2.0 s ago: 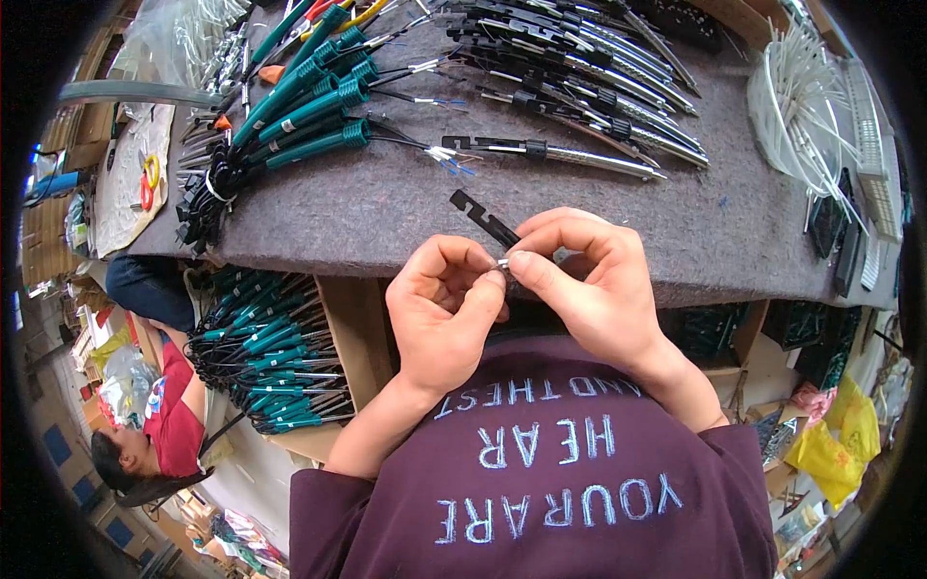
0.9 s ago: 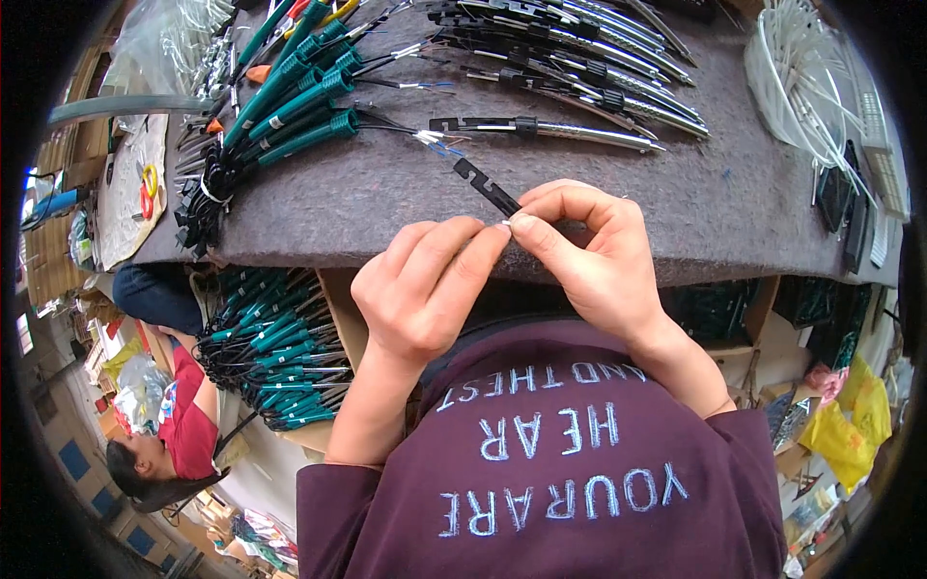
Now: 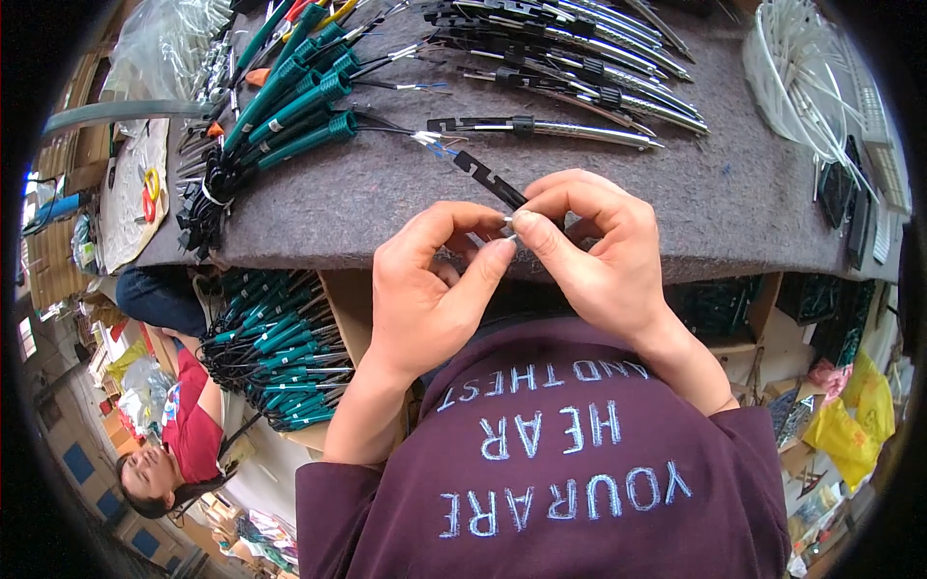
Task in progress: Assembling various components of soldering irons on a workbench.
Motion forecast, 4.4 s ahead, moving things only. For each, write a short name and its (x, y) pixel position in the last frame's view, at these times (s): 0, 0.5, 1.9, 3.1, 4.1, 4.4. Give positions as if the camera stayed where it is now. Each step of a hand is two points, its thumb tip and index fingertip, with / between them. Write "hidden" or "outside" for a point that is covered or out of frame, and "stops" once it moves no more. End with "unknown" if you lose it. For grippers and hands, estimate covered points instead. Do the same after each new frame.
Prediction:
soldering iron heating element (metal shaft, black plastic mount): (527, 207) (537, 220) (547, 185) (545, 134) (526, 120) (486, 152)
teal soldering iron handle with black cord: (306, 138) (306, 138) (306, 138) (306, 138) (296, 149) (297, 160)
left hand: (500, 244)/(494, 227) (513, 244)/(509, 232) (485, 226)/(474, 226) (487, 177)/(481, 168) (420, 142)/(410, 126) (413, 162)/(400, 150)
right hand: (525, 221)/(530, 217) (546, 229)/(546, 223) (535, 192)/(523, 178) (517, 148)/(517, 143) (461, 80)/(462, 90) (423, 108)/(425, 115)

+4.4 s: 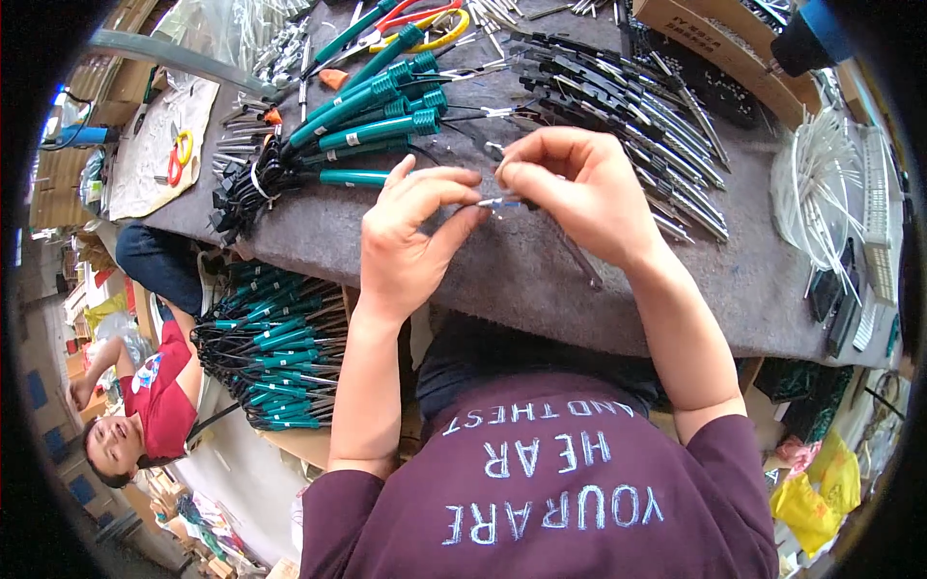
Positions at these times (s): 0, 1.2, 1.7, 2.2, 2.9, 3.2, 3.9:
soldering iron heating element (metal shaft, black plastic mount): (552, 224) (518, 251) (518, 253) (511, 257) (509, 249) stops
teal soldering iron handle with black cord: (362, 178) (369, 204) (366, 202) stops
left hand: (479, 214)/(473, 201) (471, 234)/(457, 232) (477, 253)/(456, 216) (449, 229)/(445, 217) (463, 230)/(453, 224) (445, 233)/(434, 211) (458, 225)/(454, 225)
right hand: (508, 171)/(503, 176) (487, 224)/(485, 221) (485, 231)/(487, 230) (478, 229)/(476, 224) (479, 227)/(478, 213) (480, 227)/(479, 213) (482, 214)/(479, 203)

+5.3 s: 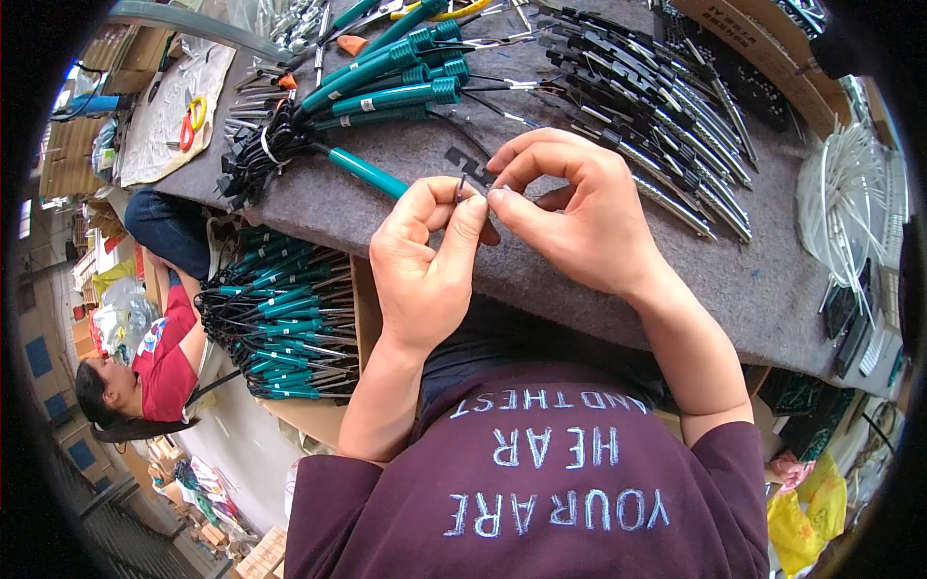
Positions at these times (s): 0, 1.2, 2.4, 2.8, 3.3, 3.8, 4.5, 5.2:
soldering iron heating element (metal shaft, black plastic mount): (529, 217) (541, 206) (546, 204) (546, 210) (544, 210) (555, 205) (554, 206) (542, 211)
left hand: (479, 201)/(480, 196) (485, 201)/(487, 196) (484, 223)/(487, 212) (493, 220)/(492, 212) (485, 207)/(483, 208) (495, 225)/(481, 226) (502, 218)/(483, 221) (472, 196)/(472, 198)
right hand: (501, 203)/(504, 193) (503, 207)/(509, 194) (515, 218)/(517, 212) (515, 223)/(515, 212) (508, 237)/(510, 210) (525, 216)/(524, 202) (523, 214)/(521, 207) (519, 192)/(516, 199)

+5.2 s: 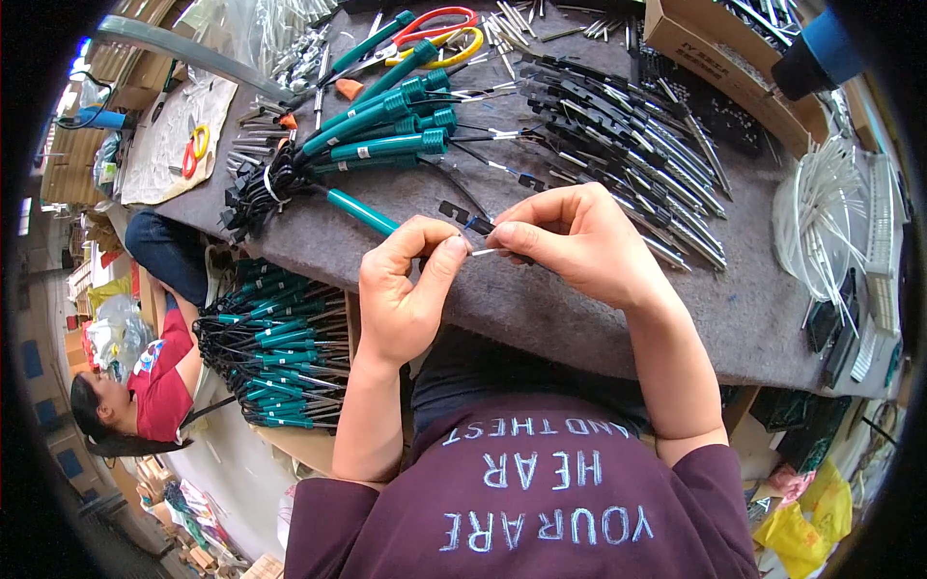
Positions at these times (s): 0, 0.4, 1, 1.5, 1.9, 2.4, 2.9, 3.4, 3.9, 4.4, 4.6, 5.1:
soldering iron heating element (metal shaft, black plastic mount): (521, 252) (510, 248) (503, 243) (502, 242) (499, 243) (501, 249) (504, 245) (512, 243) (513, 229) stops
left hand: (457, 240)/(457, 241) (458, 258)/(459, 261) (466, 256)/(464, 256) (458, 247)/(453, 246) (455, 240)/(451, 244) (454, 248)/(449, 244) (459, 250)/(456, 248) (463, 241)/(456, 240) (471, 241)/(468, 242) (480, 235)/(476, 233) (481, 233)/(477, 231) (469, 241)/(464, 239)
right hand: (499, 236)/(498, 241) (492, 240)/(489, 238) (484, 246)/(478, 238) (481, 246)/(477, 235) (482, 244)/(481, 228) (482, 258)/(486, 243) (485, 247)/(483, 231) (492, 252)/(491, 232) (501, 228)/(498, 222) (504, 234)/(505, 218) (499, 228)/(509, 212) (625, 135)/(638, 145)

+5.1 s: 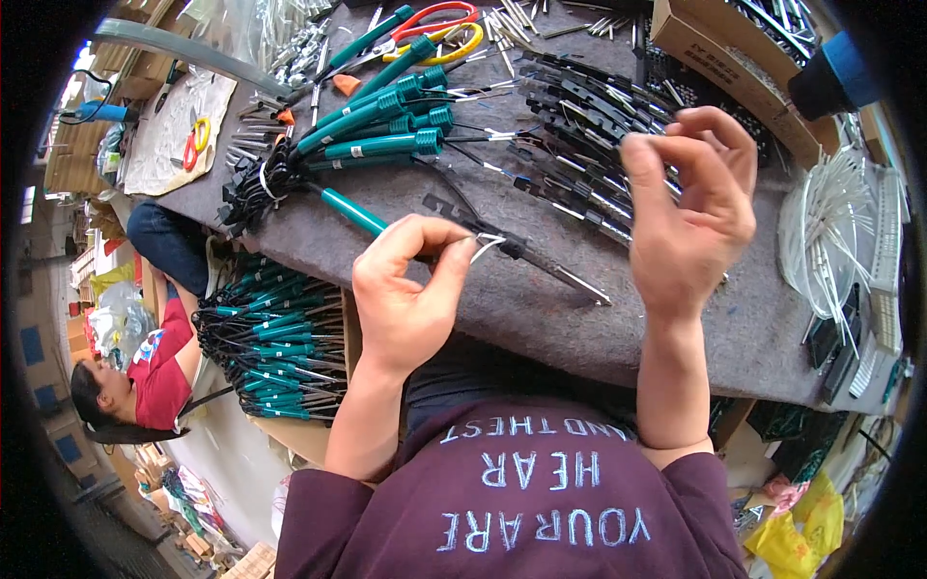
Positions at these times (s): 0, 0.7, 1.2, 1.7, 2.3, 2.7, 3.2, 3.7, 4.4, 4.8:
soldering iron heating element (metal shaft, black plastic mount): (519, 249) (512, 242) (521, 239) (525, 240) (533, 237) (529, 239) (527, 236) (536, 247) stops
teal soldering iron handle with black cord: (362, 217) (365, 215) (364, 214) (363, 216) (356, 228) (354, 224) (355, 221) (350, 223) (337, 212) (337, 211)
left hand: (464, 244)/(460, 242) (465, 257)/(467, 245) (470, 260)/(468, 255) (478, 258)/(473, 251) (476, 252)/(468, 248) (475, 242)/(464, 245) (478, 242)/(465, 240) (462, 244)/(453, 235) (467, 241)/(451, 232) (472, 230)/(452, 212)
right hand: (630, 142)/(643, 153) (493, 251)/(491, 237) (498, 256)/(501, 243) (501, 255)/(508, 241) (507, 245)/(508, 239) (508, 250)/(512, 239) (506, 242)/(508, 231) (515, 247)/(500, 221) (505, 255)/(502, 245) (504, 248)/(509, 237)

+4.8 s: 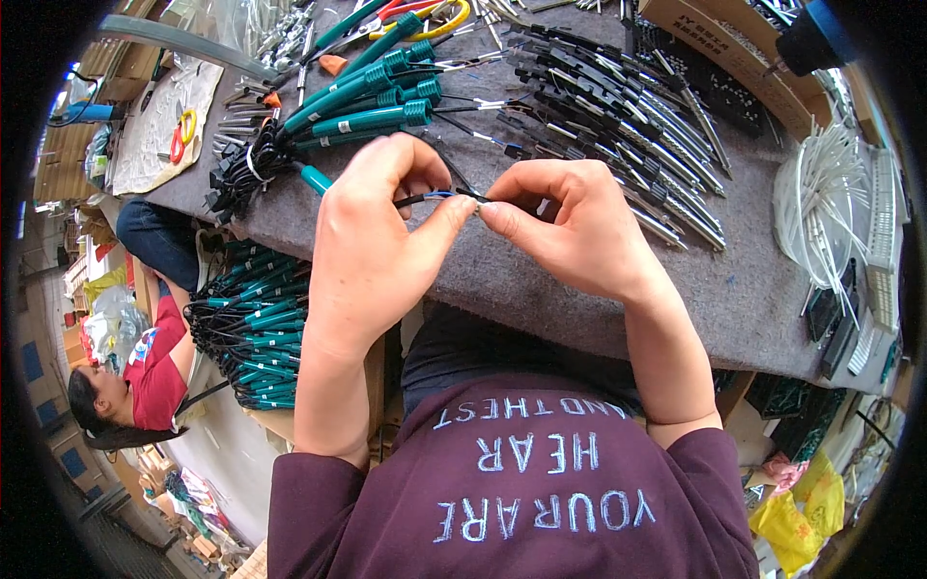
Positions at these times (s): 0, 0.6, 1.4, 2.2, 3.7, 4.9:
soldering iron heating element (metal shaft, black plastic mount): (529, 214) (517, 243) (523, 221) (563, 240) (568, 267) (576, 280)
teal soldering iron handle with black cord: (322, 185) (319, 175) (312, 172) (477, 224) (504, 255) (508, 254)
soldering iron heating element (metal shaft, black plastic mount): (626, 203) (626, 203) (626, 203) (626, 203) (626, 203) (597, 217)
left hand: (460, 199)/(439, 182) (434, 227)/(437, 221) (430, 217)/(430, 201) (472, 229)/(474, 208) (494, 265)/(495, 244) (522, 191)/(530, 179)
right hand: (494, 216)/(498, 206) (492, 260)/(488, 248) (499, 221)/(500, 212) (588, 258)/(586, 242) (582, 280)/(584, 260) (555, 211)/(557, 180)

